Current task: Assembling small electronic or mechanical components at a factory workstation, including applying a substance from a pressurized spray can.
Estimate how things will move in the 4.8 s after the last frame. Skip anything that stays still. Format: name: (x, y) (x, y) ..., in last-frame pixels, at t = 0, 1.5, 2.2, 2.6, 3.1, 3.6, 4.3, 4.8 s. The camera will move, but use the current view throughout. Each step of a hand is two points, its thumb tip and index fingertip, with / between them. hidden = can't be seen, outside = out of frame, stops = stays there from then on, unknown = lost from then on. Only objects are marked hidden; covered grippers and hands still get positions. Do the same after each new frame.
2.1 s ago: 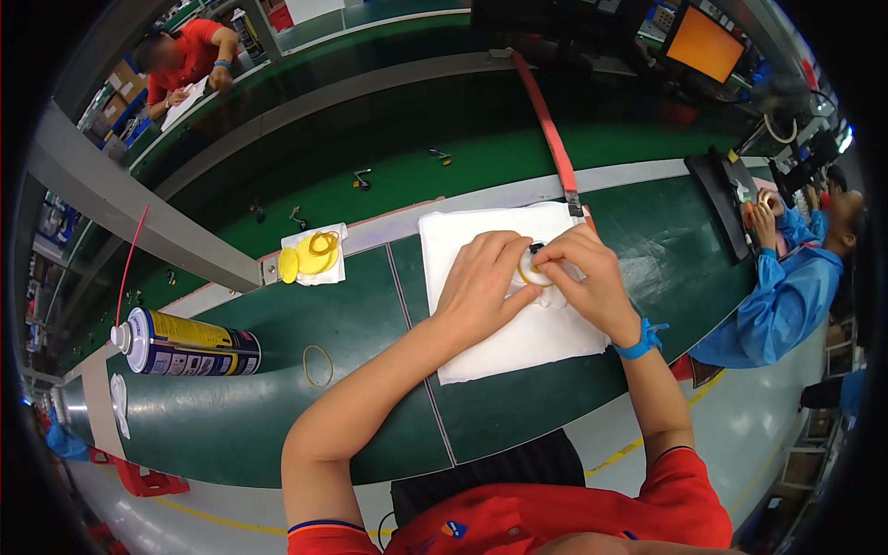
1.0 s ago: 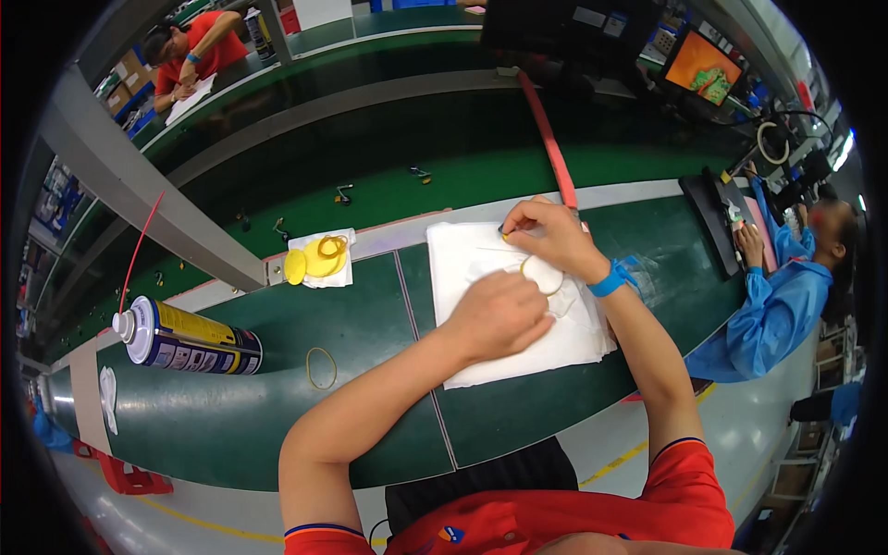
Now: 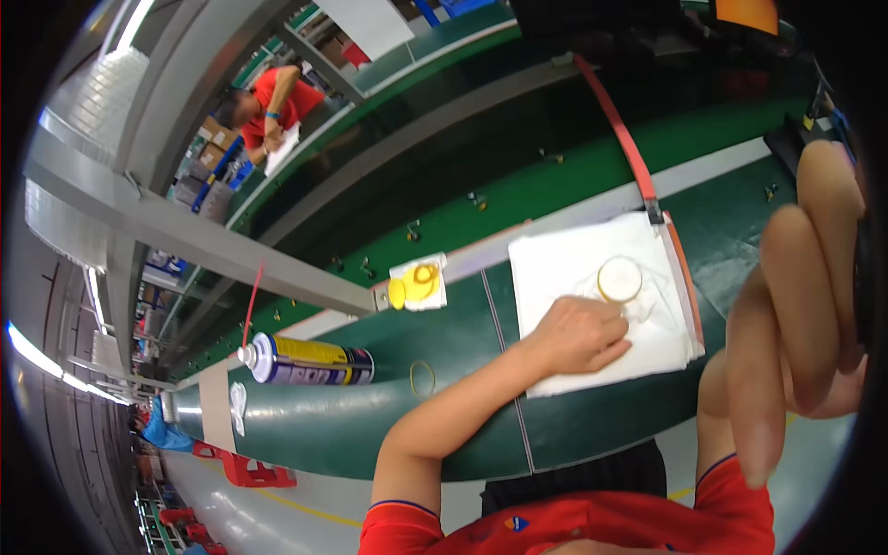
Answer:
aerosol spray can: (311, 362) (311, 362) (311, 362) (311, 362) (368, 399) (522, 401) (529, 398) (508, 398)
thin red spray straw: (253, 302) (253, 302) (253, 302) (253, 302) (358, 320) (615, 308) (583, 328) (560, 368)
left hand: (624, 344)/(604, 338) (634, 346)/(611, 337) (564, 361)/(577, 351) (295, 345)/(230, 343) (380, 395)/(286, 343) (552, 403)/(549, 324) (557, 400)/(558, 323) (534, 402)/(502, 296)
right hand: (837, 379)/(810, 373) (817, 419)/(818, 416) (721, 310)/(715, 309) (790, 322)/(761, 372) (681, 352)/(677, 373) (668, 366)/(668, 378) stops

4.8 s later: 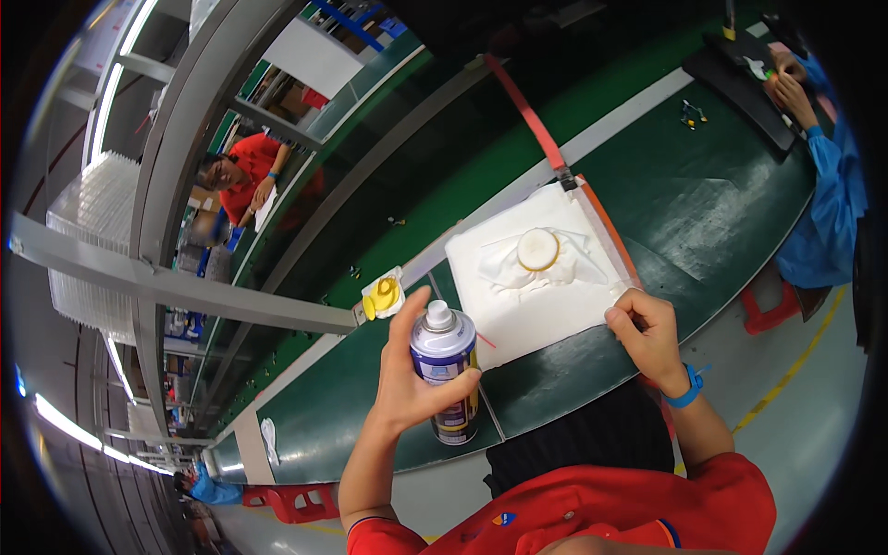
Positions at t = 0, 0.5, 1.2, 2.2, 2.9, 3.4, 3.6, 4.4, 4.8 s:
aerosol spray can: (447, 372) (394, 394) (382, 416) (381, 435) (369, 434) (370, 434) (372, 434) (375, 430) (380, 429)
thin red spray straw: (484, 339) (463, 329) (444, 338) (360, 395) (370, 411) (370, 400) stops
left hand: (469, 371)/(419, 291) (415, 409)/(326, 335) (428, 435)/(323, 382) (423, 460)/(317, 396) (421, 455)/(294, 429) (420, 458)/(329, 433) (424, 454)/(335, 431) (424, 454)/(339, 426) (427, 442)/(343, 423)
right hand: (607, 313)/(614, 325) (495, 328)/(506, 321) (486, 327)/(484, 322) (359, 430)/(363, 409) (362, 434)/(359, 421) (362, 433)/(363, 420) (362, 430)/(367, 418) (359, 425)/(360, 417) (362, 429)/(367, 420)

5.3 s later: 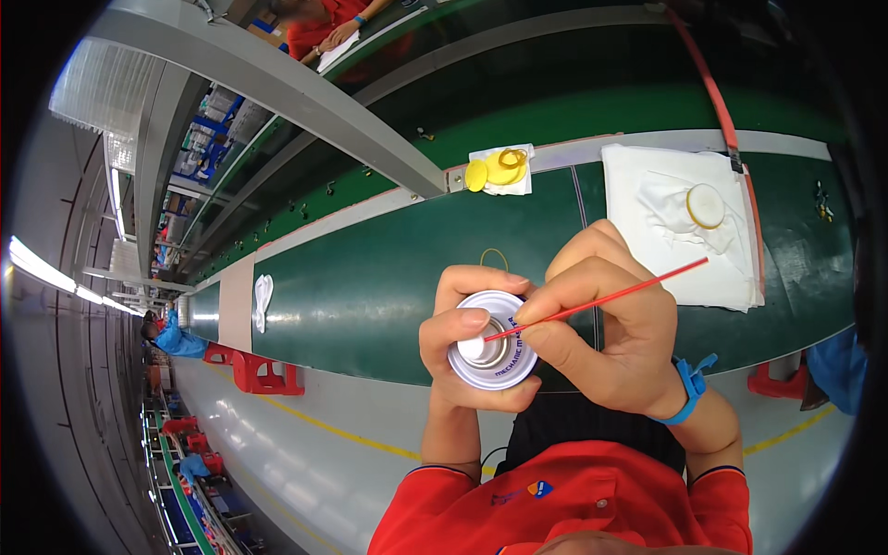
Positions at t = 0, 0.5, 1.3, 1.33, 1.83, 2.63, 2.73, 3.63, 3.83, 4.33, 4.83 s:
aerosol spray can: (495, 341) (498, 344) (504, 339) (504, 340) (502, 342) (526, 319) (551, 295) (634, 246) stops
thin red spray straw: (597, 302) (597, 302) (609, 310) (610, 310) (605, 312) (576, 248) (618, 236) (679, 206) stops
left hand: (551, 381)/(481, 315) (560, 373)/(488, 320) (564, 373)/(493, 316) (566, 371)/(494, 316) (561, 365)/(492, 318) (538, 354)/(447, 260) (554, 327)/(558, 239) (639, 268)/(650, 200) stops
right hand: (527, 324)/(537, 314) (519, 342)/(540, 335) (523, 336)/(535, 323) (522, 336)/(536, 324) (520, 342)/(538, 338) (686, 314)/(684, 301) (733, 296)/(728, 290) (745, 305)/(743, 301) stops

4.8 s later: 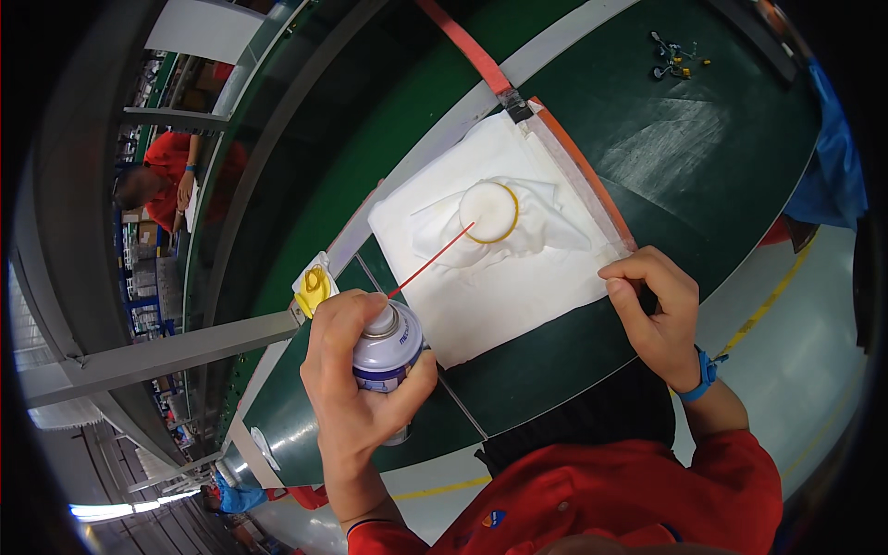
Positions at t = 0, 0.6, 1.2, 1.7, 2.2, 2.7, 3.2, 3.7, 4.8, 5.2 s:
aerosol spray can: (387, 359) (387, 360) (390, 355) (388, 355) (389, 357) (390, 361) (391, 361) (303, 405) (257, 400) (257, 400)
thin red spray straw: (431, 259) (430, 261) (438, 255) (433, 252) (433, 257) (435, 261) (433, 262) (263, 301) (187, 388) (187, 388)
round pad wrapped in white cloth: (488, 212) (488, 212) (488, 212) (488, 212) (488, 212) (488, 212) (488, 212) (488, 212) (482, 253) (487, 267)
left hand: (420, 358)/(376, 303) (420, 358)/(376, 304) (427, 353)/(382, 297) (421, 350)/(377, 297) (424, 352)/(378, 302) (426, 357)/(380, 305) (427, 356)/(383, 305) (300, 399)/(200, 376) (462, 323)/(446, 305) (460, 329)/(449, 312)

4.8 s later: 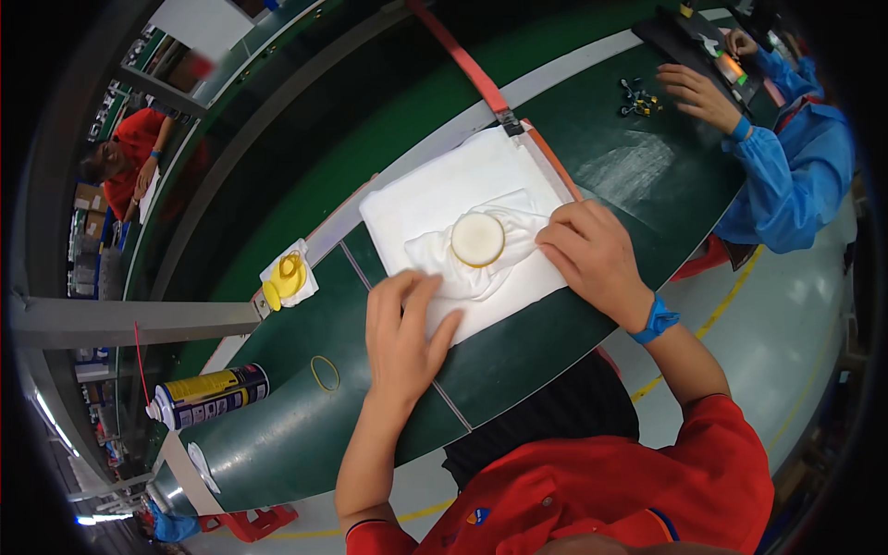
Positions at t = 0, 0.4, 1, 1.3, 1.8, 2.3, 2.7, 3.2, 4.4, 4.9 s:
round pad wrapped in white cloth: (477, 240) (479, 255) (484, 272) stops
small black and yellow wired component: hidden hidden (587, 171) (587, 171) (569, 171) (496, 206) (483, 257) (460, 281) hidden hidden
small black and yellow wired component: hidden hidden (594, 157) (594, 157) (600, 187) (608, 208) (619, 202) (557, 225) (491, 245) (503, 193)
left hand: (445, 315)/(435, 292) (441, 323)/(434, 302) (428, 348)/(404, 312) (590, 205)/(588, 190) (574, 153)/(569, 158) (493, 181)/(504, 185) (481, 270)/(489, 231) (447, 283)/(452, 264) (465, 272)/(462, 263) (441, 255)/(438, 248)
right hand: (549, 248)/(546, 233) (562, 262)/(563, 247) (617, 203)/(612, 181) (663, 148)/(659, 136) (625, 191)/(621, 163) (631, 211)/(627, 193) (630, 204)/(623, 191) (556, 245)/(544, 234) (497, 259)/(496, 252) (503, 207)/(501, 204)

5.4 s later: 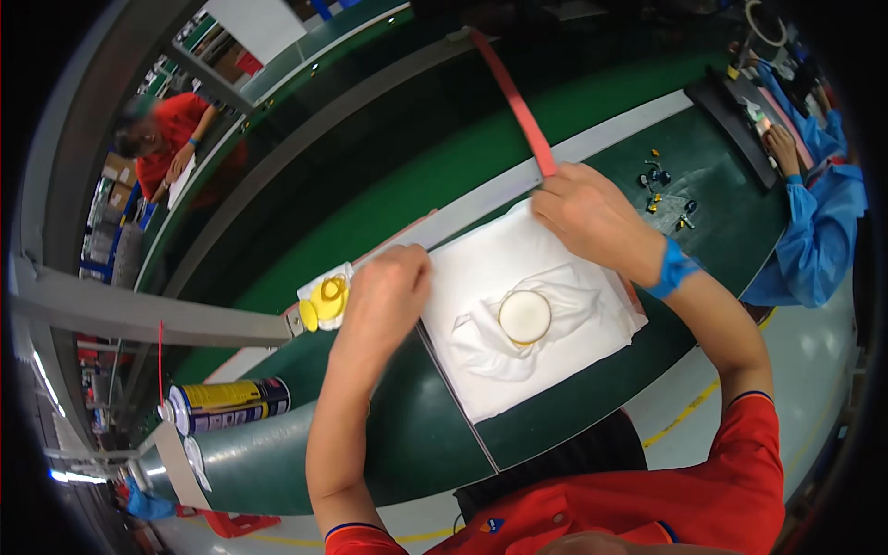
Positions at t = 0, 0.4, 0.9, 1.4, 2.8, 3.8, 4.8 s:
small black and yellow wired component: (454, 205) (394, 184) stops
small black and yellow wired component: (685, 215) (685, 215) (667, 229) (642, 238) (555, 293) (520, 182) (463, 160)
small black and yellow wired component: (648, 193) (648, 193) (646, 188) (551, 236) (535, 302) (423, 212) (397, 191)
small black and yellow wired component: hidden hidden hidden (657, 188) (657, 188) (657, 188) (675, 208)
left hand: (420, 271)/(421, 261) (373, 187)/(372, 173) (637, 202)/(629, 181) (522, 233)/(530, 224) (532, 322)/(530, 314) (413, 220)/(410, 214) (621, 207)/(616, 198)
right hand: (536, 214)/(539, 210) (495, 161)/(492, 154) (671, 229)/(676, 220) (633, 256)/(629, 245) (554, 309)/(560, 309) (507, 188)/(510, 181) (679, 211)/(680, 212)

